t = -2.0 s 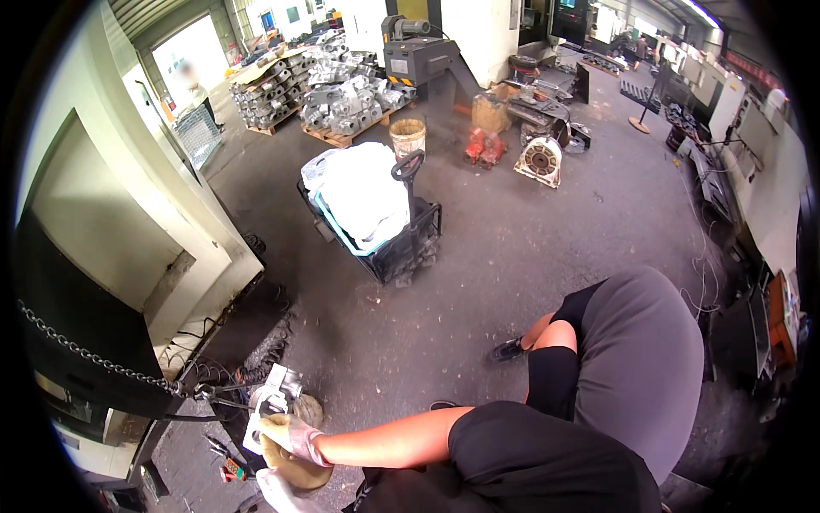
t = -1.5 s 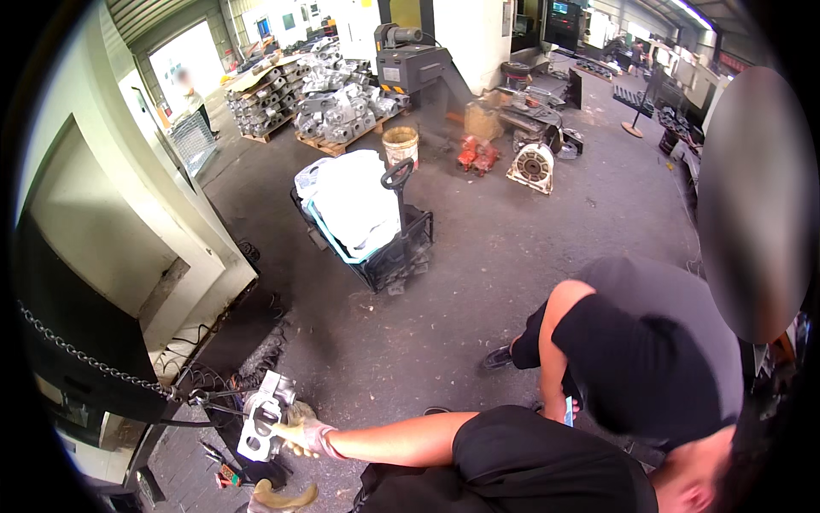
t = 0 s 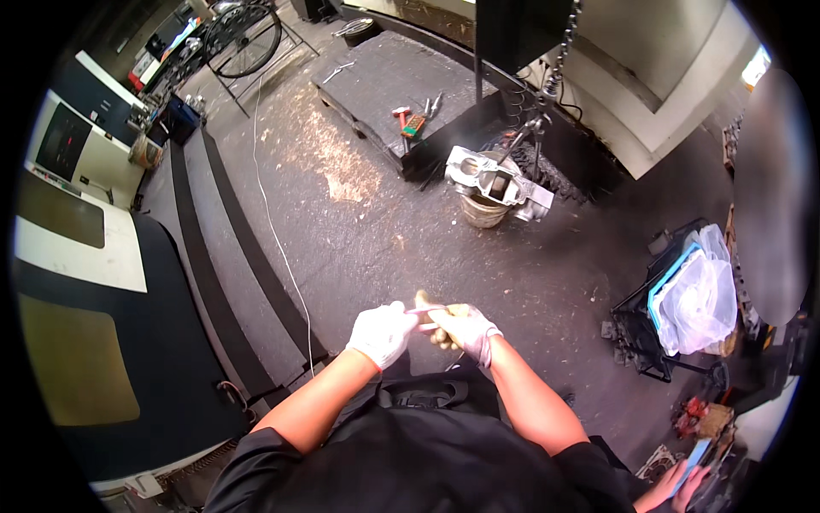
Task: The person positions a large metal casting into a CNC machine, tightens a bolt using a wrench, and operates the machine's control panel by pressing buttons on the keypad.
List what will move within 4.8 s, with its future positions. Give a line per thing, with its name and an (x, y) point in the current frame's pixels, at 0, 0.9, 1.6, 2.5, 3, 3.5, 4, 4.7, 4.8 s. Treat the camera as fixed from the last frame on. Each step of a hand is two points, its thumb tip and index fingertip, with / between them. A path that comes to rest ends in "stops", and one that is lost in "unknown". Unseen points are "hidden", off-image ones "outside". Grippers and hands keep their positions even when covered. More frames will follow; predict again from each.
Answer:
left hand: (406, 329)/(409, 324) (245, 203)/(265, 200) (268, 61)/(277, 66) outside outside outside outside outside outside
right hand: (431, 311)/(430, 330) (245, 248)/(257, 248) (276, 80)/(282, 82) outside outside outside outside outside outside

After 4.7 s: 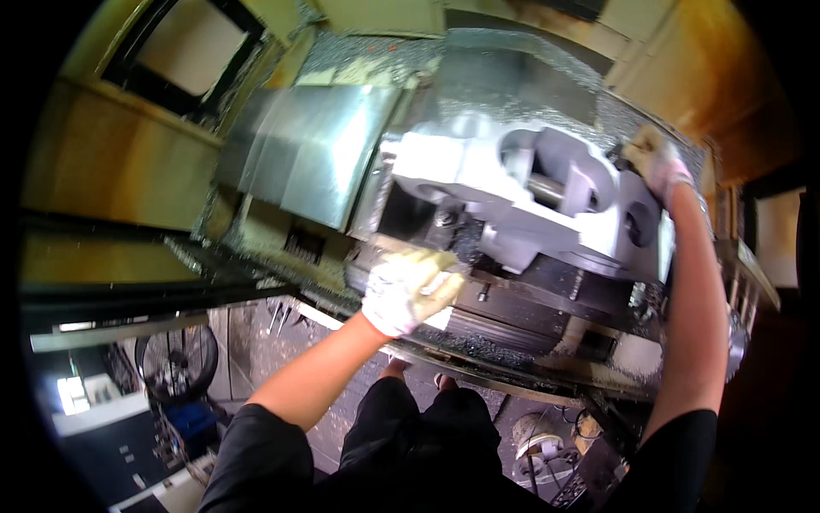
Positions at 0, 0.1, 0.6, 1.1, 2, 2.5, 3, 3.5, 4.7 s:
large silver metal casting: (532, 195) (532, 195) (532, 195) (532, 195) (542, 195) (553, 195) (546, 193) (536, 189) (536, 194)
left hand: (451, 277)/(448, 261) (448, 289)/(443, 280) (397, 323)/(393, 319) (385, 344)/(384, 344) (515, 189)/(513, 142) (533, 174)/(533, 130) (541, 170)/(538, 126) (457, 223)/(447, 204) (375, 257)/(373, 270)
right hand: (630, 151)/(637, 150) (634, 151)/(639, 151) (683, 285)/(692, 266) (674, 284)/(671, 282) (666, 228)/(688, 209) (648, 148)/(657, 156) (624, 147)/(637, 156) (650, 228)/(669, 211) (527, 466)/(523, 467)

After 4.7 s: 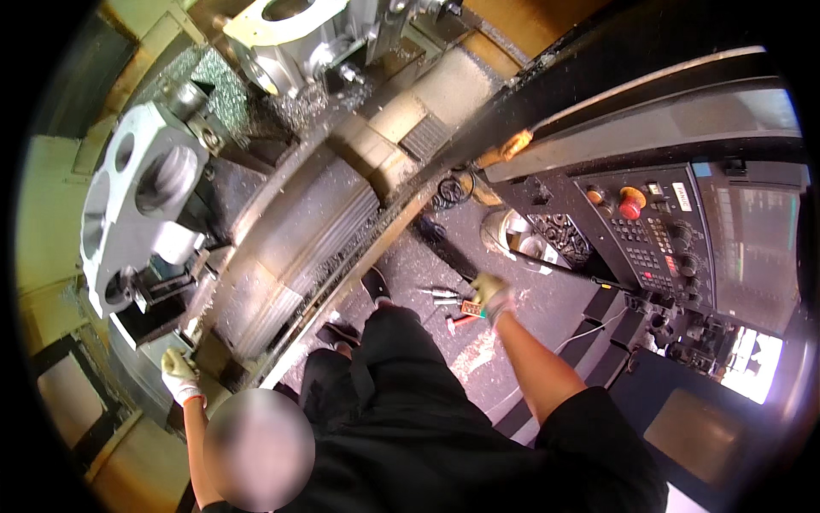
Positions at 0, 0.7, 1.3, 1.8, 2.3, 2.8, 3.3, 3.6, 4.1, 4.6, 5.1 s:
long steel wrench: hidden hidden (514, 272) (282, 360) (163, 283) (161, 269) (157, 271) (165, 253) (165, 53) stops
left hand: (167, 345)/(180, 350) (249, 390)/(246, 387) (292, 373)/(276, 359) (249, 364)/(243, 354) (141, 315)/(127, 321) (132, 305)/(132, 314) stops
right hand: (477, 278)/(478, 282) (555, 215)/(562, 217) (525, 254)/(522, 243) (306, 365)/(300, 354) (183, 288)/(196, 299) (174, 267)/(182, 262) (165, 268)/(178, 262) (168, 252)/(194, 239) (178, 39)/(192, 15) (176, 41)/(194, 11) (170, 49)/(191, 10)

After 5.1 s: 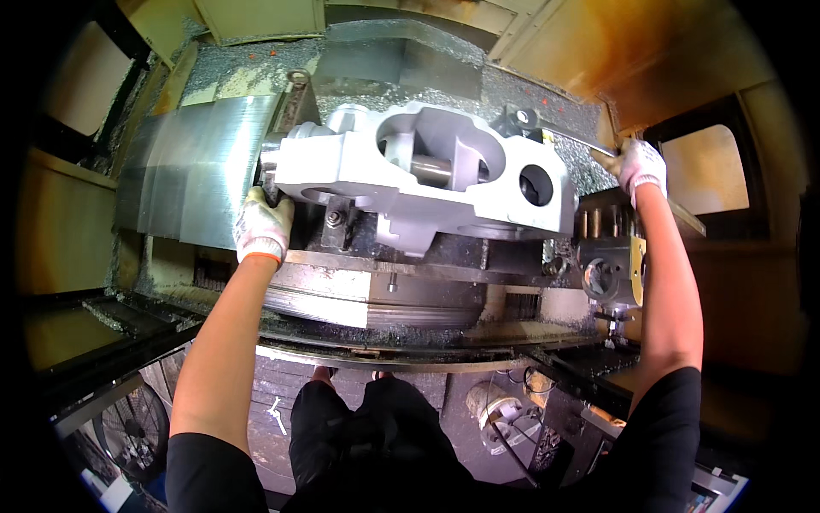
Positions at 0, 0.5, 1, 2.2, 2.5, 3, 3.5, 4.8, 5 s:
long steel wrench: (579, 140) (640, 205) hidden (229, 455) (228, 454) (201, 449) (207, 396) hidden hidden
left hand: (286, 200)/(263, 197) (279, 200)/(259, 194) (392, 358)/(408, 358) (217, 423)/(228, 441) (217, 415)/(226, 435) (194, 420)/(202, 438) (206, 374)/(209, 395) (336, 316)/(323, 320) (323, 260)/(298, 241)
right hand: (595, 157)/(621, 154) (617, 253)/(615, 269) (407, 408)/(405, 411) (550, 213)/(543, 218) (493, 296)/(489, 293) (406, 264)/(395, 266) (390, 282)/(371, 284) (537, 432)/(539, 423) (508, 410)/(502, 407)

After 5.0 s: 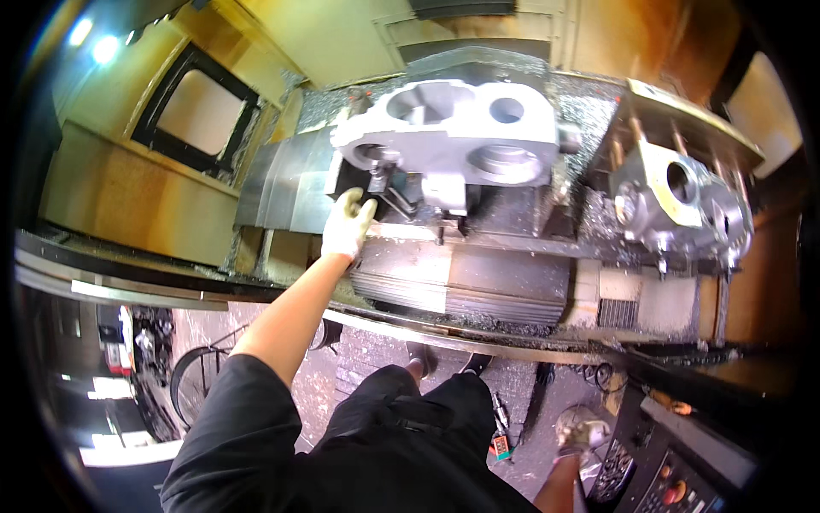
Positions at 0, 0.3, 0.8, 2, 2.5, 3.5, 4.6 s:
large silver metal casting: (448, 135) (448, 135) (448, 135) (448, 141) (431, 139) (451, 146) (459, 139)
left hand: (368, 213)/(355, 205) (381, 182)/(370, 175) (381, 183)/(370, 185) (394, 177)/(390, 180) (386, 170)/(380, 179) (386, 179)/(378, 182) (391, 176)/(388, 185)
right hand: (589, 420)/(584, 417) (589, 274)/(582, 267) (565, 166)/(569, 175) (512, 73)/(519, 73) (520, 103)/(541, 84) (513, 81)/(520, 81) (521, 70)/(533, 70)

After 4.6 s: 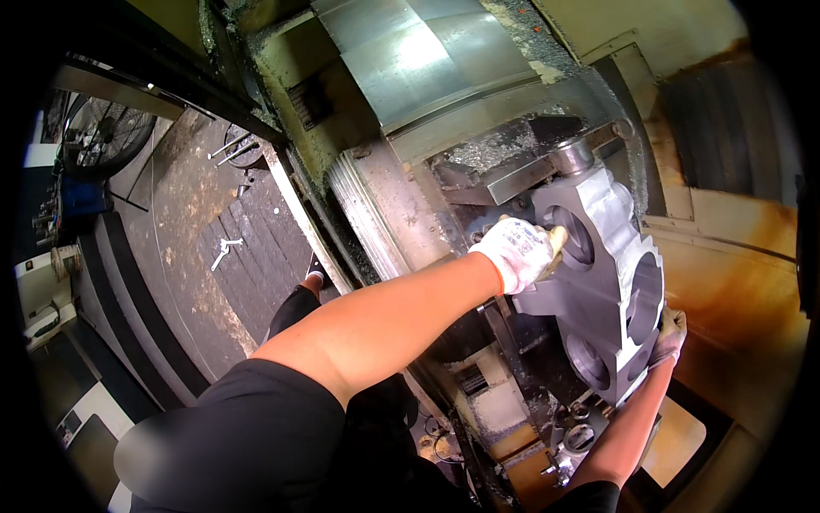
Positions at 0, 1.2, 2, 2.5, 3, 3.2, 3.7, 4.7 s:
large silver metal casting: (602, 285) (612, 298) (589, 264) (589, 264) (589, 264) (598, 283) (593, 262) (602, 286)
left hand: (557, 256)/(541, 245) (645, 300)/(665, 276) (537, 232)/(531, 209) (535, 222)/(526, 199) (577, 301)/(592, 274) (603, 357)/(638, 342) (596, 339)/(617, 293) (498, 267)/(496, 270)
right hand: (665, 305)/(666, 320) (652, 344)/(662, 342) (657, 299)/(658, 294) (597, 388)/(595, 382) (588, 343)/(585, 352) (595, 355)/(588, 353) (522, 404)/(522, 397) (279, 435)/(277, 431)

